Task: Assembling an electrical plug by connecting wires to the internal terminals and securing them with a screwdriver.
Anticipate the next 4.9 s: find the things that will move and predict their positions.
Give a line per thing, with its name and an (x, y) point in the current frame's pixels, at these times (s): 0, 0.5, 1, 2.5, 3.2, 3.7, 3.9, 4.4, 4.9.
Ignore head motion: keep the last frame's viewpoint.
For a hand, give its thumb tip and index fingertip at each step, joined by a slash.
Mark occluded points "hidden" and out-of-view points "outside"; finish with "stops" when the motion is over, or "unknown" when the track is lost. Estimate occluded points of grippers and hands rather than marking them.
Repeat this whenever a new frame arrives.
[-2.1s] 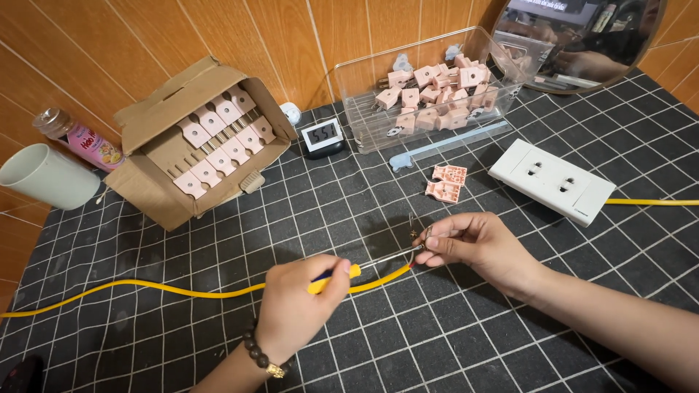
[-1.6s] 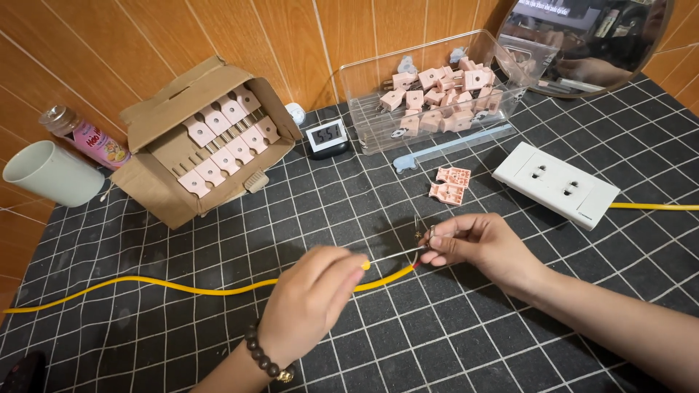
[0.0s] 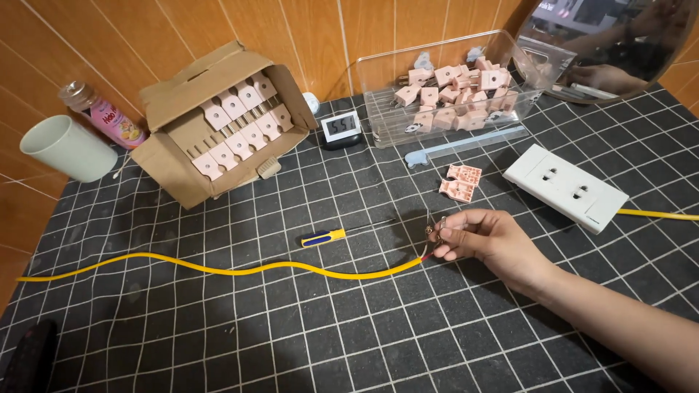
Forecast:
yellow electrical cable: (229, 273) (230, 274) (233, 274) (230, 266) (233, 267) (233, 275) (236, 279) (235, 287) (236, 294)
pink plug casing half: (457, 191) (457, 191) (457, 191) (457, 191) (456, 215) (465, 210) (461, 210) (447, 220) (452, 227)
pink plug casing half: (464, 175) (464, 175) (464, 175) (462, 185) (478, 193) stops
right hand: (440, 234)/(432, 231) (441, 236)/(434, 233) (445, 236)/(437, 236) (475, 196)/(465, 188) (447, 223)/(443, 223) (451, 215)/(436, 217) (449, 221)/(436, 225) (441, 244)/(422, 227) (435, 249)/(426, 235)

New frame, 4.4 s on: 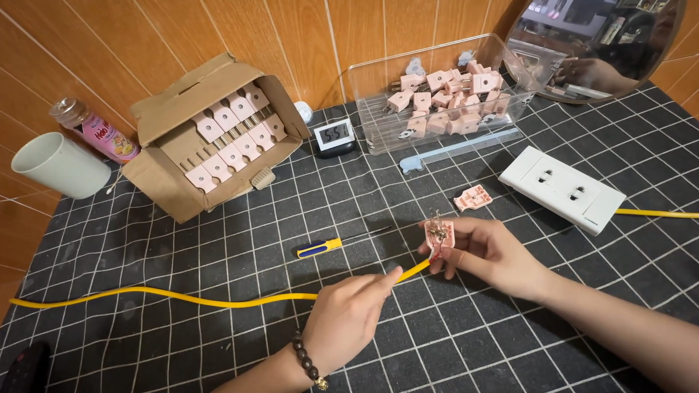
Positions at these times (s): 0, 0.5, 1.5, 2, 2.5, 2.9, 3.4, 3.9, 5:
yellow electrical cable: (229, 305) (231, 311) (234, 318) (234, 316) (234, 324) (239, 314) stops
pink plug casing half: (440, 235) (448, 241) (454, 238) (455, 239) (457, 244) (457, 249) (474, 261) (480, 263) (494, 274)
left hand: (381, 292)/(400, 271) (382, 299)/(402, 277) (382, 300)/(411, 281) (381, 300)/(412, 283) (382, 307)/(414, 288) (408, 311)/(420, 288) (432, 238)/(436, 230) (429, 233)/(436, 236) (476, 215)/(471, 204)
right hand: (438, 253)/(419, 236) (433, 258)/(423, 244) (437, 245)/(419, 239) (438, 246)/(424, 253) (440, 241)/(423, 256) (437, 248)/(417, 246) (433, 243)/(417, 266) (433, 254)/(420, 276) (420, 284)/(428, 300)

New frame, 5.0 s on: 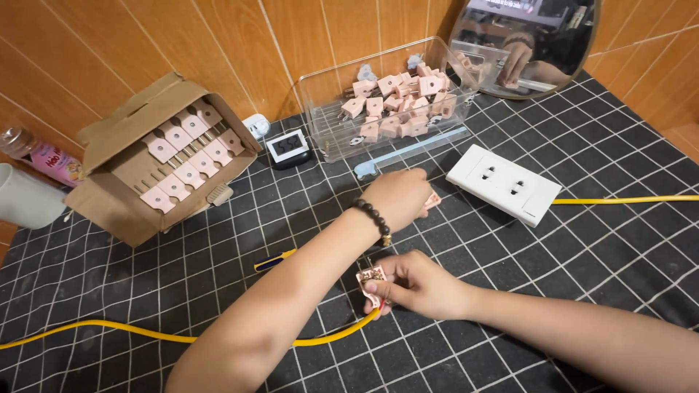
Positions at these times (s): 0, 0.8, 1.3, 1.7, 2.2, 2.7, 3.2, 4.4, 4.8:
pink plug casing half: (372, 284) (372, 264) (372, 265) (374, 263) (374, 263) (372, 268) (372, 271) (370, 281) (370, 273)
pink plug casing half: (431, 201) (329, 255) (345, 264) (345, 271) (341, 267) (354, 268) (350, 275) (362, 282) (362, 273)
left hand: (424, 214)/(420, 204) (325, 264)/(334, 249) (352, 287)/(346, 242) (345, 283)/(346, 251) (344, 285)/(339, 267) (345, 288)/(349, 271) (347, 296)/(347, 278) (367, 308)/(357, 283) (360, 294)/(359, 274)
right hand: (359, 289)/(369, 304) (367, 267)/(353, 273) (366, 268)/(359, 282) (368, 265)/(356, 275) (368, 263)/(358, 281) (366, 268)/(354, 284) (367, 277)/(350, 284) (367, 282)/(368, 296) (365, 298)/(350, 284)

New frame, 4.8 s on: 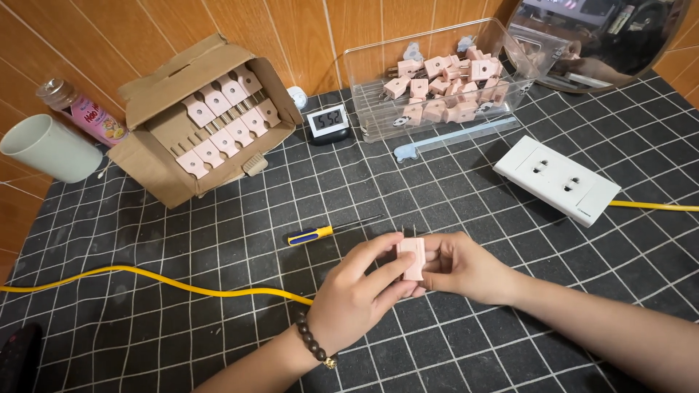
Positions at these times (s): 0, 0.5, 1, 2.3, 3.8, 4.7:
yellow and blue screwdriver: (325, 231) (325, 231) (325, 231) (361, 259) (405, 249) (399, 246)
yellow electrical cable: (221, 294) (219, 294) (219, 296) (218, 274) stops
pink plug casing half: (418, 259) (423, 256) (411, 264) (426, 227) stops
pink plug casing half: (411, 258) (414, 255) (410, 273) (431, 224) stops
left hand: (409, 279)/(411, 258) (409, 278)/(413, 263) (413, 278)/(410, 257) (369, 266)/(372, 249) (392, 270)/(384, 259) (411, 272)/(387, 270)
right hand: (409, 284)/(394, 268) (405, 280)/(401, 270) (400, 291)/(406, 293) (416, 246)/(404, 230) (414, 250)/(403, 243) (415, 247)/(404, 243)

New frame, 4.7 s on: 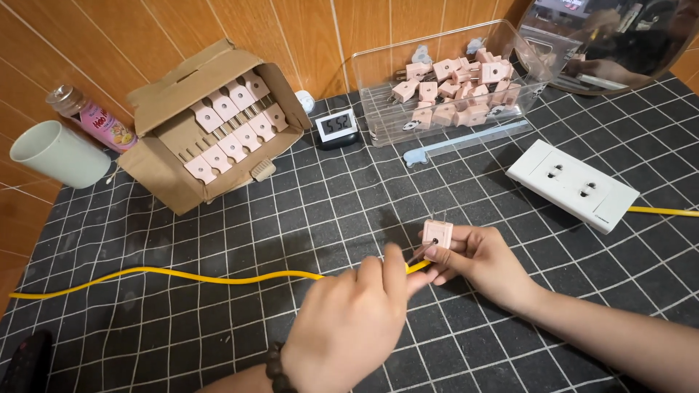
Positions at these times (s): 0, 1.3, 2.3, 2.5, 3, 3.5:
yellow and blue screwdriver: (414, 257) (409, 282) (307, 219) stops
yellow electrical cable: (227, 281) (228, 282) (217, 300) (213, 330) (204, 325) (207, 312)
pink plug casing half: (436, 236) (432, 239) (461, 251) (448, 278) (413, 250) (417, 261)
pink plug casing half: (441, 231) (439, 234) (471, 253) (456, 279) (422, 248) (422, 262)
white power socket block: (571, 184) (571, 184) (571, 184) (571, 184) (555, 186) (443, 287)
left hand: (427, 282)/(401, 281) (430, 290)/(420, 288) (456, 295)/(433, 259) (451, 297)/(452, 263) (422, 269)/(421, 233) (438, 271)/(414, 263)
right hand: (427, 254)/(415, 250) (424, 255)/(415, 253) (475, 259)/(446, 252) (452, 259)/(450, 279) (547, 219)/(582, 182) (446, 322)/(420, 245)

